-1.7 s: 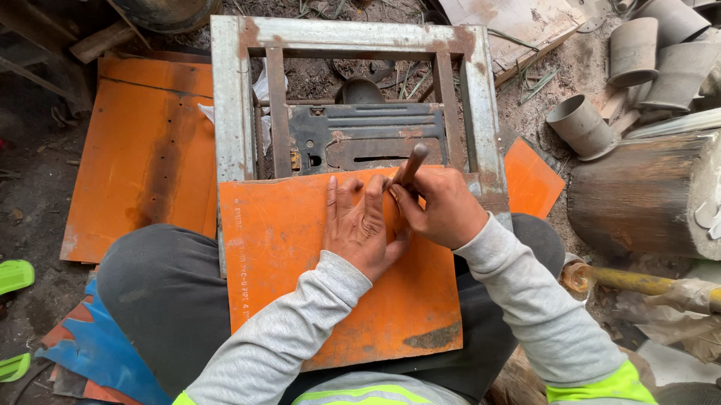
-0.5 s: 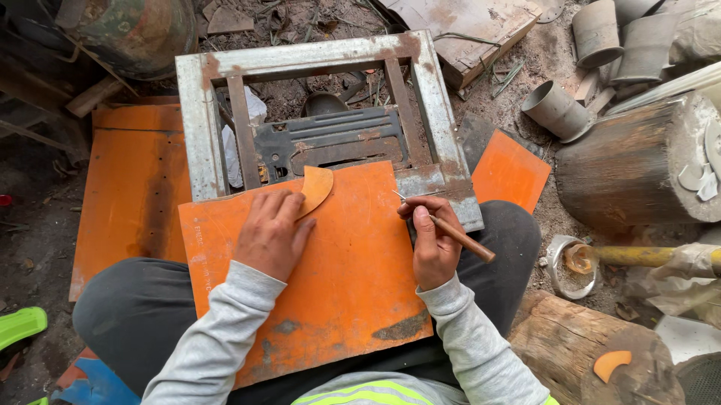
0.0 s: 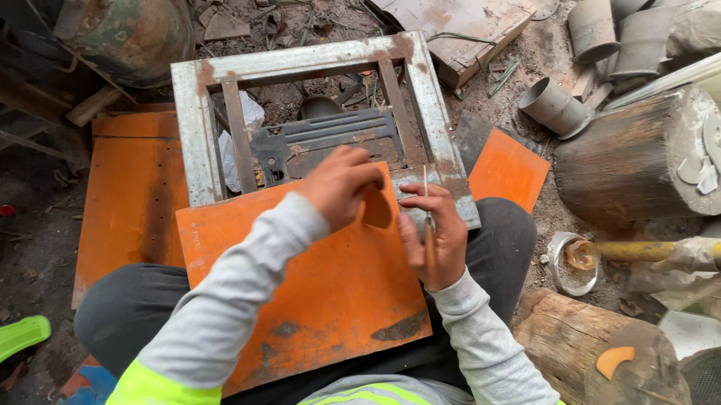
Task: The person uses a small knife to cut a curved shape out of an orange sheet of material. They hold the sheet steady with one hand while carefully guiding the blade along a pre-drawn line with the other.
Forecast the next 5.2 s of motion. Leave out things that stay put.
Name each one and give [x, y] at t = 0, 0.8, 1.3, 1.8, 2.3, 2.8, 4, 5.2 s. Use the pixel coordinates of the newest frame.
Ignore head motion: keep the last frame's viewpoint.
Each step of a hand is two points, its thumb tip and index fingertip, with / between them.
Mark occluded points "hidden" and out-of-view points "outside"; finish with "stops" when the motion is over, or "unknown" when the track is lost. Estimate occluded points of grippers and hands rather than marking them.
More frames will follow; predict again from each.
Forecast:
small curved orange template: [376, 208] [387, 197] stops
wooden-handled scribing knife: [429, 239] [411, 245] [408, 245] stops
left hand: [361, 189]/[374, 184] [363, 171]/[374, 164] [367, 171]/[375, 164] [368, 172]/[375, 164] [367, 170]/[374, 163] [368, 174]/[374, 164] [368, 175]/[373, 164] [350, 190]/[366, 172]
right hand: [402, 215]/[407, 201] [389, 228]/[396, 209] [389, 230]/[393, 211] stops

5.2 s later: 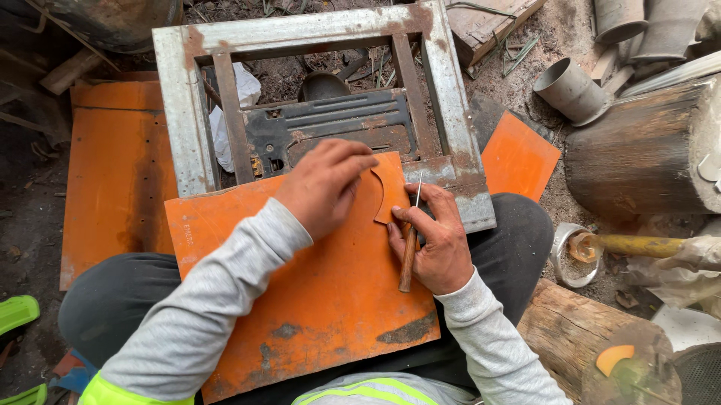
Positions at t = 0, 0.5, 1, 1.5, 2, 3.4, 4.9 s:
small curved orange template: [391, 189] [393, 201] [396, 196] [396, 194] [342, 159] [393, 186] [392, 185]
wooden-handled scribing knife: [410, 244] [492, 209] [476, 189] [474, 199] [454, 200] [420, 245] [419, 245]
left hand: [353, 183]/[371, 162] [382, 220]/[387, 187] [387, 221]/[390, 186] [389, 221]/[386, 177] [335, 184]/[344, 121] [365, 164]/[372, 150] [355, 148]/[367, 134]
right hand: [390, 228]/[397, 210] [461, 183]/[438, 168] [440, 170]/[437, 161] [444, 168]/[432, 162] [440, 175]/[430, 152] [392, 222]/[400, 204] [392, 223]/[397, 207]

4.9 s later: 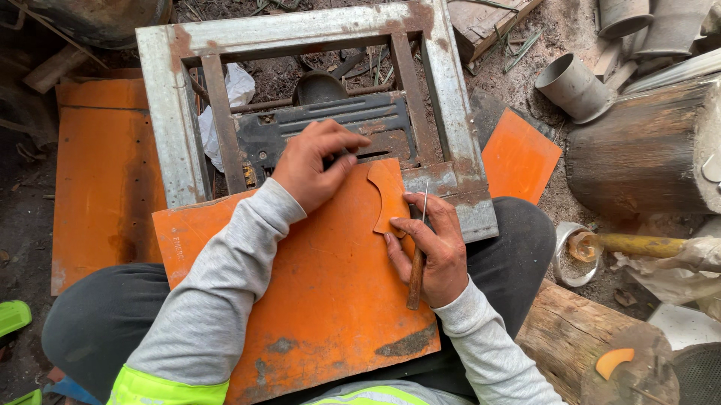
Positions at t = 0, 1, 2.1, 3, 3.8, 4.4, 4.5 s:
wooden-handled scribing knife: [418, 260] [417, 260] [417, 259] [470, 193] [444, 176] [482, 244] [508, 263]
left hand: [351, 158]/[364, 143] [370, 169]/[378, 158] [368, 168]/[374, 159] [383, 230]/[385, 186] [388, 231]/[385, 193] stops
right hand: [390, 236]/[395, 220] [389, 235]/[394, 219] [388, 237]/[395, 220] [436, 175]/[430, 165] [411, 163]/[402, 163] [448, 226]/[437, 229] [463, 233]/[450, 231]

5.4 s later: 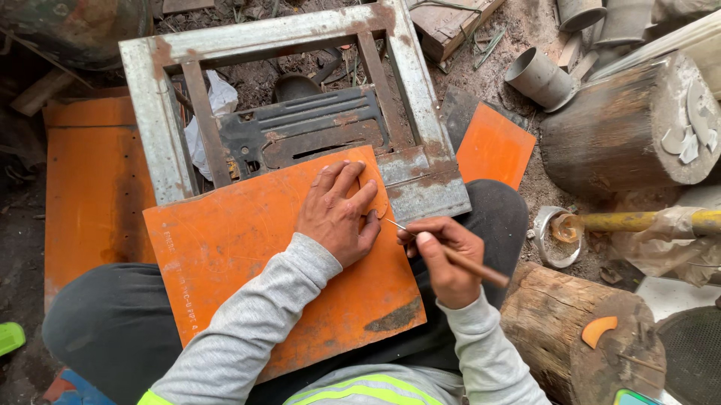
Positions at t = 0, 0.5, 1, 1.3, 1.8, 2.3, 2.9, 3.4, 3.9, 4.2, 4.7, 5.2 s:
small curved orange template: [377, 191] [378, 193] [377, 191] [378, 191] [378, 194] [369, 177] [361, 182] [359, 169] [361, 183] [358, 176] [353, 187] [363, 188]
wooden-handled scribing knife: [455, 256] [421, 265] [428, 262] [415, 252] [514, 245] [390, 99] [346, 100] [404, 85] [396, 151] [382, 157] [368, 143] [421, 203]
left hand: [372, 215]/[371, 184] [370, 217]/[369, 186] [364, 199]/[364, 196] [363, 207]/[367, 193] [354, 205]/[369, 183] [381, 206]/[376, 189] [379, 203]/[377, 184] [374, 205]/[375, 189] [369, 215]/[346, 155] [366, 214]/[342, 156] [370, 216]/[341, 153] [375, 216]/[348, 153]
right hand: [419, 234]/[410, 229] [403, 231]/[397, 227] [395, 241]/[389, 233] [382, 232]/[378, 223] [466, 209]/[463, 209] [365, 134]/[368, 130] [339, 142]/[344, 137] [387, 118]/[392, 116] [368, 180]/[370, 179] [360, 190]/[360, 189] [354, 175]/[354, 164] [384, 183]/[377, 173]

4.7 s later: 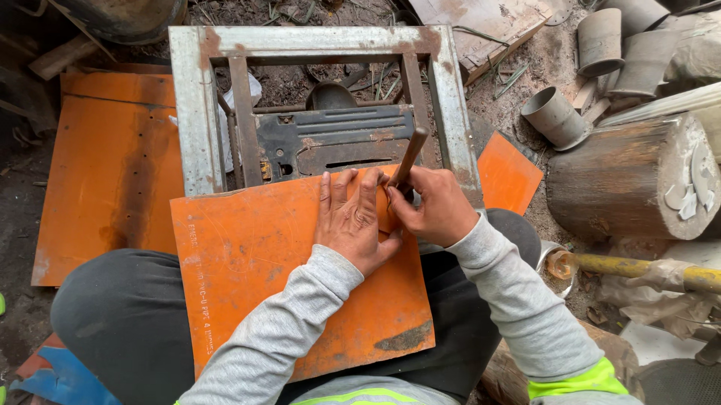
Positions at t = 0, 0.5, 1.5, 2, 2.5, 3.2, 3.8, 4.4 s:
large orange plastic sheet with white print: [303, 276] [305, 280] [306, 270] [338, 210] [384, 172] [381, 171] [378, 170] [375, 170]
small curved orange template: [384, 204] [394, 206] [245, 330] [294, 285] [347, 237] [285, 226] [304, 216] [300, 213]
wooden-handled scribing knife: [407, 163] [456, 229] [478, 221] [497, 222] [440, 246] [401, 260] [333, 245] [332, 251]
left hand: [396, 233]/[379, 170] [401, 234]/[384, 170] [295, 380]/[277, 325] [326, 316]/[313, 270] [344, 275]/[334, 238] [277, 258]/[271, 234] [273, 193]/[269, 173] [275, 193]/[276, 182]
right hand: [389, 192]/[389, 182] [420, 205]/[416, 195] [453, 192]/[445, 185] [471, 193]/[460, 187] [416, 214]/[410, 208] [393, 232]/[391, 217] [305, 250]/[309, 197] [310, 245]/[300, 203]

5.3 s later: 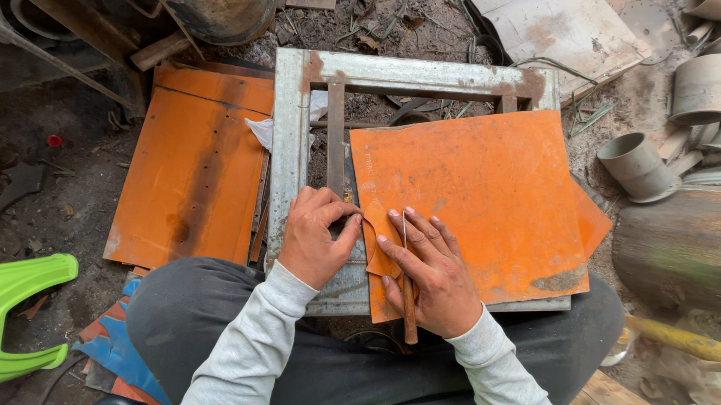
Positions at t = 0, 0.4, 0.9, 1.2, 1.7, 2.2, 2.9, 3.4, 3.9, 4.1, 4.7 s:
wooden-handled scribing knife: [408, 290] [408, 291] [408, 293] [409, 291] [409, 291] [407, 288] [408, 289] [408, 289] [408, 288] [408, 285] [448, 213]
left hand: [357, 217]/[355, 214] [362, 219]/[355, 218] [362, 220]/[355, 221] [353, 222]/[355, 216] [359, 220]/[355, 218] [359, 218]/[356, 218] [361, 220]/[356, 220] [344, 213]/[347, 205] [370, 238]/[368, 212] [378, 257]/[376, 227] [376, 267]/[372, 227]
right hand: [386, 277]/[378, 237] [389, 277]/[378, 239] [390, 278]/[378, 241] [383, 275]/[378, 240] [383, 274]/[378, 241] [383, 272]/[378, 237] [382, 273]/[377, 239] [383, 273]/[378, 239] [384, 272]/[379, 238] [387, 272]/[379, 234] [410, 206]/[405, 201]

